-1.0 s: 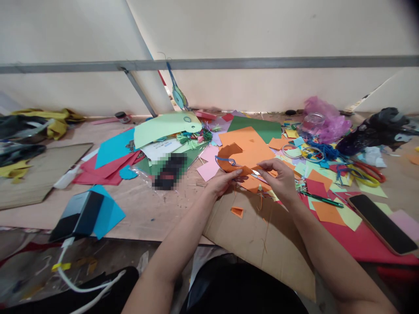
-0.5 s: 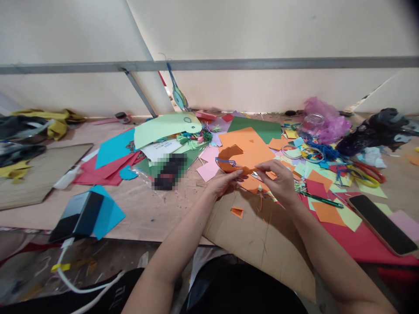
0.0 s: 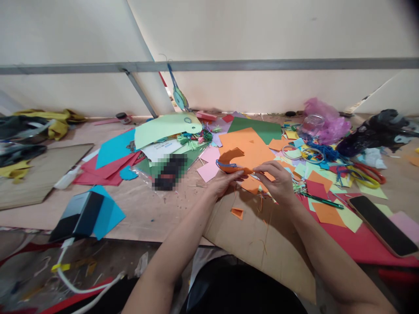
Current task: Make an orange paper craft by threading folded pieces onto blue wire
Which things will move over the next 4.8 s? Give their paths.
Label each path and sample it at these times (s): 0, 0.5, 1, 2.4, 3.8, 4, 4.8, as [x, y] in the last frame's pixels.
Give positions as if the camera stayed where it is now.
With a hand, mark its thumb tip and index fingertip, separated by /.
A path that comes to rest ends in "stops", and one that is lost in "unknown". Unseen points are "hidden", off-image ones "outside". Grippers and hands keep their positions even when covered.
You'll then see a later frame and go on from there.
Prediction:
orange paper craft on blue wire: [228, 165] [227, 166] [226, 166] [236, 168] [240, 170] [239, 170] [240, 166]
left hand: [245, 171]/[243, 170] [244, 172]/[243, 170] [244, 171]/[243, 170] [242, 171]/[235, 160] [250, 173]/[247, 175] unknown
right hand: [258, 172]/[253, 171] [257, 172]/[254, 171] [258, 172]/[254, 170] [261, 167]/[264, 165] [252, 173]/[253, 173] [252, 173]/[254, 173] [250, 179]/[250, 179]

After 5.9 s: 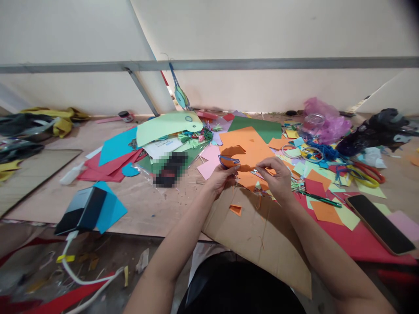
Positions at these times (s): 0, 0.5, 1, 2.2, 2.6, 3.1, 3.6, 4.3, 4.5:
left hand: [241, 166]/[237, 165] [242, 167]/[237, 165] [242, 166]/[237, 167] [242, 167]/[238, 167] [243, 167]/[238, 166] [244, 167]/[240, 167] [245, 169]/[243, 169] stops

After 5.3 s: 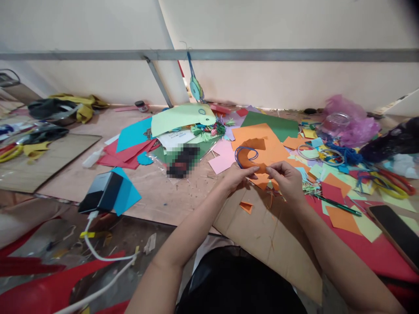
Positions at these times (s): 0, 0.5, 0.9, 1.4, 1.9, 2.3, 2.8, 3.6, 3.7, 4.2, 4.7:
orange paper craft on blue wire: [245, 157] [230, 149] [234, 150] [234, 153] [239, 156] [240, 156] [241, 157] [242, 157] [242, 157] [244, 157] [246, 158]
small folded orange paper piece: [246, 207] [246, 207] [247, 204] [264, 170] [272, 165] [268, 166] [267, 167] [263, 168] stops
left hand: [262, 168]/[257, 167] [245, 155]/[241, 154] [249, 159]/[245, 158] [249, 161]/[247, 158] [254, 165]/[250, 161] [255, 166]/[251, 162] [256, 167]/[252, 165] [256, 168]/[252, 165] [256, 168]/[252, 166] [256, 167]/[254, 165] [260, 170]/[256, 169]
right hand: [266, 168]/[268, 171] [248, 199]/[251, 197] [248, 206]/[247, 202] [267, 176]/[260, 168] [272, 166]/[272, 165] [274, 166]/[269, 164] [271, 167]/[268, 169] [271, 169]/[268, 170] [270, 169]/[268, 170] [272, 168]/[270, 168] [268, 169]/[267, 173]

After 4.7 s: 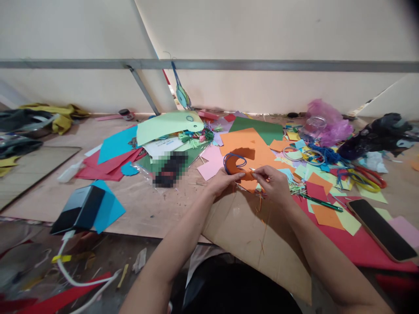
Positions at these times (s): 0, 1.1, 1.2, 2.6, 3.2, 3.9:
orange paper craft on blue wire: [233, 163] [231, 161] [231, 161] [226, 159] stops
small metal thread snips: hidden hidden hidden [265, 164] [259, 168] [258, 170]
left hand: [246, 174]/[244, 173] [245, 171]/[243, 171] [244, 171]/[243, 171] [242, 168]/[239, 166] stops
right hand: [254, 173]/[254, 176] [254, 169]/[256, 175] [254, 169]/[255, 175] [261, 167]/[259, 163] [257, 170]/[253, 172] [255, 171]/[251, 172]

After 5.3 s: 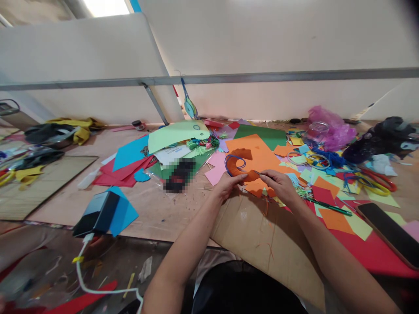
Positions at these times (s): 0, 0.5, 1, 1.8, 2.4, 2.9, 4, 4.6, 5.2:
orange paper craft on blue wire: [234, 166] [235, 166] [236, 166] [238, 166] [248, 174] [247, 175] [251, 179] [259, 186] [253, 182]
left hand: [249, 175]/[246, 174] [250, 176]/[247, 176] [250, 176]/[248, 174] [253, 176]/[250, 175] [237, 165]/[235, 165] [239, 170]/[237, 174] [249, 171]/[253, 172] [260, 181]/[264, 175] [257, 181]/[259, 178]
right hand: [260, 176]/[256, 178] [260, 176]/[255, 177] [260, 174]/[259, 175] [257, 175]/[259, 180] [264, 171]/[267, 176] [262, 174]/[265, 177] [263, 178]/[260, 170] [257, 178]/[257, 180] [280, 170]/[274, 167]

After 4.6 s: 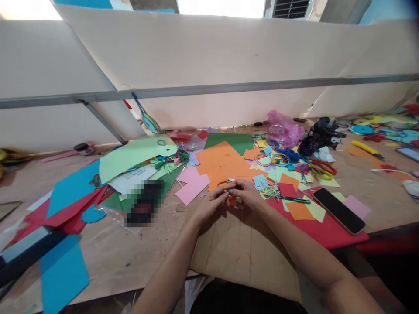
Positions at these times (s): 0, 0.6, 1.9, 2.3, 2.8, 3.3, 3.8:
left hand: [230, 193]/[234, 184] [228, 193]/[231, 188] [229, 192]/[230, 193] stops
right hand: [227, 190]/[228, 191] [249, 176]/[244, 173] [268, 159]/[267, 159] [268, 155]/[266, 154] [284, 161]/[286, 163] [282, 157]/[277, 155] [276, 150]/[275, 148]

